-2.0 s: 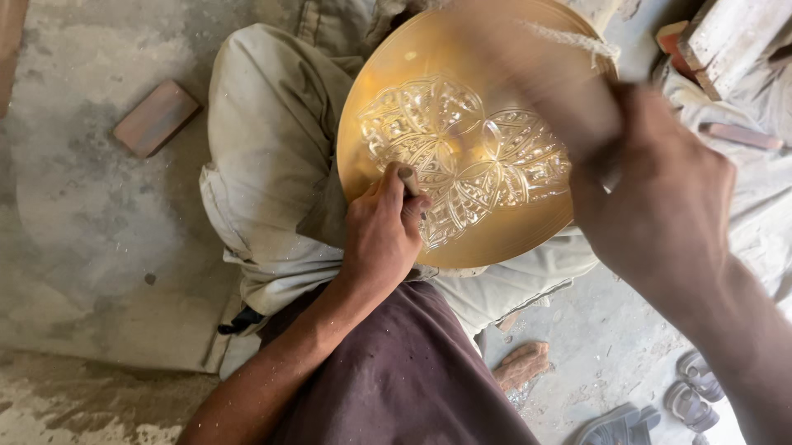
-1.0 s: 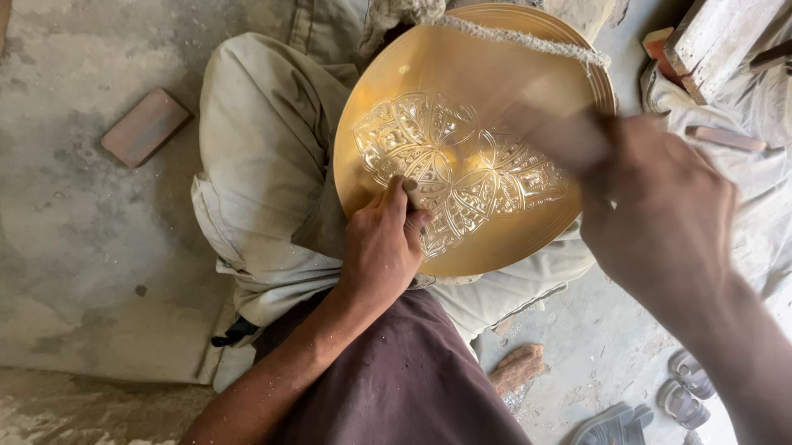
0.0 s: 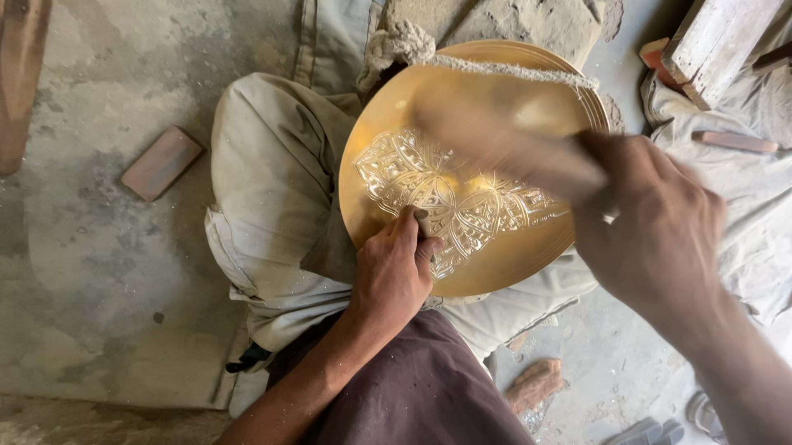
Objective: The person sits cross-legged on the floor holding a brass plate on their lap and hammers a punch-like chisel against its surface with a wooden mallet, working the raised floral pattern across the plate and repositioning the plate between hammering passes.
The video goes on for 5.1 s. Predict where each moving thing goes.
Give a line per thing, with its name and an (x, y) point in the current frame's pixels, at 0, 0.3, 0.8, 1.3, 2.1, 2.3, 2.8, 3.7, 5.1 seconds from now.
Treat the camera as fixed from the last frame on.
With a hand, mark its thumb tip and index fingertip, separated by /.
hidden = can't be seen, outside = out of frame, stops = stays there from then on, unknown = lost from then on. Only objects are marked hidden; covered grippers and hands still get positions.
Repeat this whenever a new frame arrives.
small wooden-handled chisel: (422, 224) (425, 226) (431, 234) (248, 219) (396, 233) (398, 231) (406, 229) (418, 231) (419, 244)
wooden stick mallet: (538, 158) (581, 129) (548, 176) (717, 247) (701, 202) (605, 163) (507, 169) (532, 181) (529, 192)
left hand: (440, 239)/(425, 226) (442, 240)/(425, 228) (445, 248)/(425, 238) (277, 215)/(253, 208) (422, 235)/(404, 226) (424, 232)/(404, 223) (425, 229)/(408, 226) (435, 230)/(421, 229) (435, 239)/(422, 236)
right hand: (593, 180)/(586, 144) (588, 188)/(625, 136) (617, 182)/(596, 148) (641, 286)/(671, 268) (623, 260)/(665, 242) (622, 216)/(677, 171) (590, 177)/(574, 153) (591, 155)/(566, 133) (577, 156)/(571, 153)

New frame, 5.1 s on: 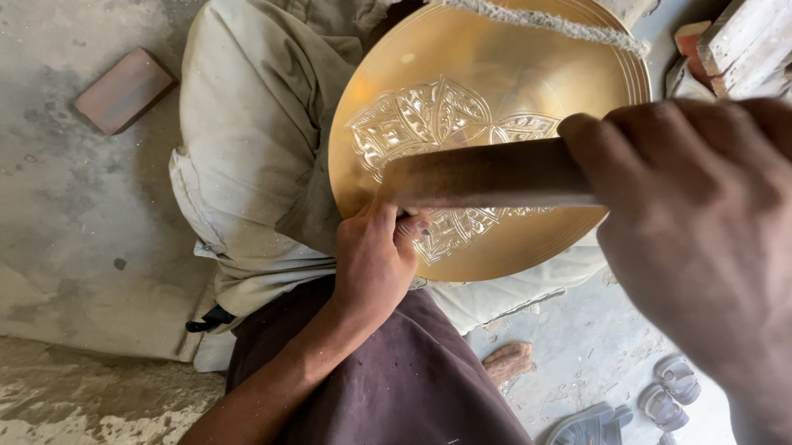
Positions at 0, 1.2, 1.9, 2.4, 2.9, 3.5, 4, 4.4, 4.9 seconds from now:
small wooden-handled chisel: (410, 215) (414, 209) (416, 213) (422, 215) (424, 221) (421, 216) (202, 167) (224, 170) (225, 162)
wooden stick mallet: (538, 173) (541, 136) (541, 151) (596, 78) (560, 165) (570, 164) (667, 235) (431, 319) (431, 319)
left hand: (427, 212)/(414, 207) (432, 218)/(418, 212) (433, 227)/(420, 221) (439, 230)/(425, 225) (445, 231)/(427, 223) (440, 228)/(422, 216) (237, 163)/(209, 156) (253, 168)/(227, 158) (247, 165)/(228, 157)
right hand: (599, 138)/(593, 134) (619, 135)/(622, 92) (615, 147)/(605, 131) (638, 158)/(650, 104) (652, 155)/(625, 125) (654, 173)/(633, 134) (582, 260)/(622, 260) (503, 284)/(531, 267) (469, 248)/(468, 242)

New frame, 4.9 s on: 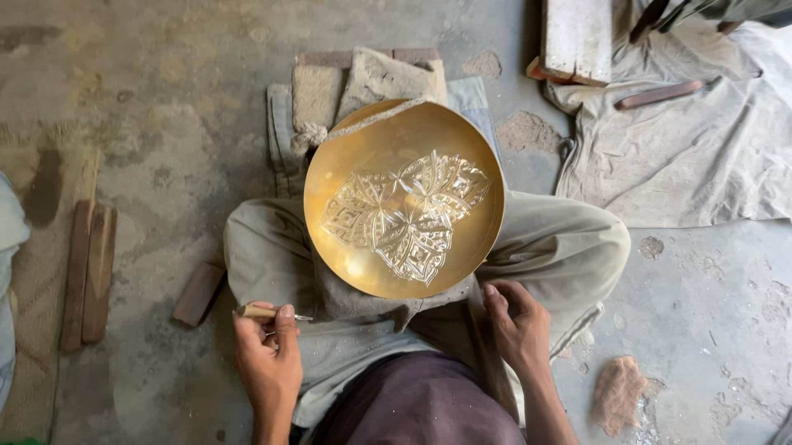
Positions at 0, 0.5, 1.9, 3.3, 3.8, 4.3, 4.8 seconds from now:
engraved brass plate: (403, 199) (405, 200) (382, 181) (387, 192) stops
small wooden-handled chisel: (272, 313) (342, 148) (301, 97) (263, 171) (215, 298) (238, 268) (240, 260)
left hand: (287, 308)/(274, 310) (350, 147)/(342, 118) (325, 109)/(315, 102) (284, 158)/(275, 142) (237, 273)/(226, 277) (241, 240)/(231, 242) (242, 225)/(230, 232)
right hand: (491, 287)/(491, 285) (457, 265)/(457, 259) (433, 134)/(440, 99) (501, 147)/(484, 133) (563, 225)/(614, 214) (568, 225)/(620, 215) (559, 217)/(612, 200)

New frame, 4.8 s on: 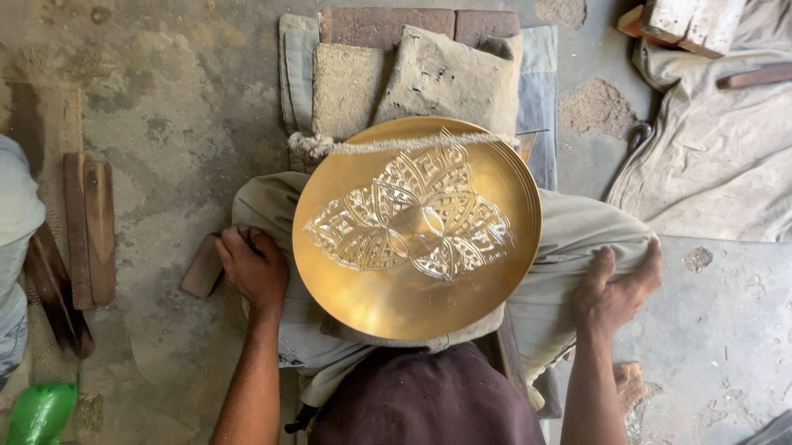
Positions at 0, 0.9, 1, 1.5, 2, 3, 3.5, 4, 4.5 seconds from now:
engraved brass plate: (417, 229) (417, 229) (417, 229) (395, 221) (410, 223) (419, 225) (419, 223) (418, 222) (411, 221)
small wooden-handled chisel: (247, 239) (325, 267) (376, 286) (445, 312) (444, 301) (453, 318) (455, 333) (457, 345) (482, 335)
left hand: (250, 201)/(237, 204) (347, 280)/(334, 262) (386, 299)/(379, 278) (381, 310)/(359, 292) (409, 314)/(383, 280) (424, 333)/(374, 298) (425, 336)/(378, 300) (427, 335)/(378, 299) (423, 337)/(371, 300)
right hand: (609, 231)/(677, 219) (478, 324)/(506, 294) (487, 332)/(510, 299) (427, 312)/(424, 291) (424, 300)/(421, 281) (435, 313)/(432, 298) (439, 335)/(433, 319) (442, 352)/(434, 335) (467, 315)/(480, 316)

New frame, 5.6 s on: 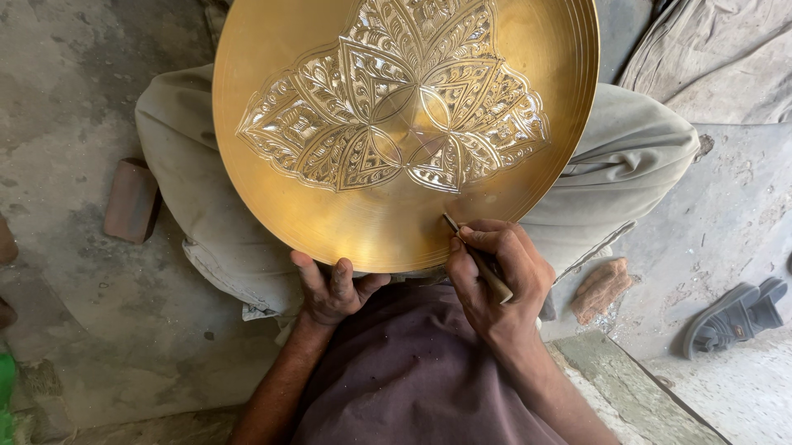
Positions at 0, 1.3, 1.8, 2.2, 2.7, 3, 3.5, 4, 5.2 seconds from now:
engraved brass plate: (405, 109) (413, 110) (413, 107) (413, 106) (416, 107) (419, 104) (423, 95) stops
small wooden-handled chisel: (479, 260) (465, 275) (463, 280) (456, 285) (458, 284) (445, 217) (432, 203) (437, 207) (450, 233)
left hand: (420, 256)/(361, 218) (424, 260)/(365, 224) (422, 261)/(361, 222) (417, 260)/(360, 225) (419, 255)/(370, 226) (425, 253)/(376, 223) (430, 255)/(385, 224) (433, 262)/(386, 229) (428, 264)/(384, 236)
right hand: (459, 239)/(469, 234) (447, 264)/(451, 251) (442, 264)/(455, 257) (434, 269)/(441, 261) (439, 276)/(443, 263) (423, 225)/(417, 202) (396, 199)/(391, 185) (402, 200)/(401, 192) (427, 237)/(419, 229)

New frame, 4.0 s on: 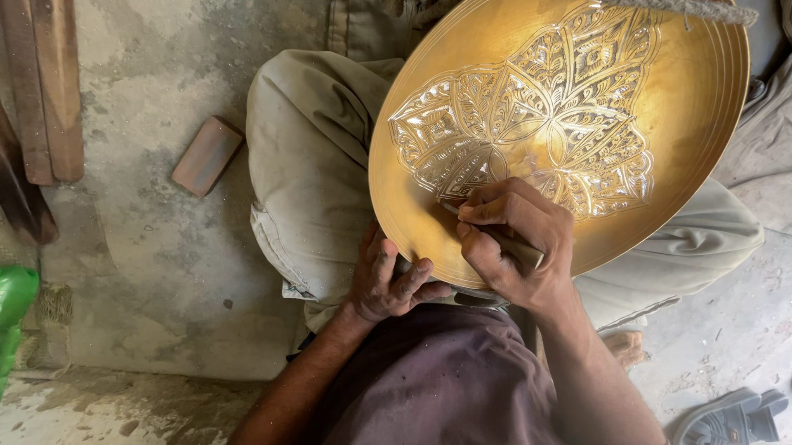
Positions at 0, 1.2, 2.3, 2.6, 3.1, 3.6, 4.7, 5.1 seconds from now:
engraved brass plate: (557, 131) (555, 133) (547, 138) (536, 142) stops
small wooden-handled chisel: (500, 236) (503, 264) (558, 264) (480, 276) (364, 292) (238, 227) (543, 180) (537, 198)
wooden stick mallet: (546, 344) (546, 344) (546, 344) (546, 344) (546, 344) (540, 306) outside (732, 288)
left hand: (476, 287)/(455, 244) (469, 289)/(448, 250) (464, 281)/(443, 238) (451, 319)/(446, 292) (346, 259)/(357, 258) (259, 217)/(241, 207) (535, 210)/(561, 173) (528, 212)/(563, 192)
right hand: (467, 221)/(470, 213) (479, 262)/(474, 252) (533, 264)/(527, 248) (595, 335)/(604, 336) (574, 302)/(587, 290) (486, 259)/(537, 225) (636, 281)/(681, 257) (629, 252)/(657, 236)

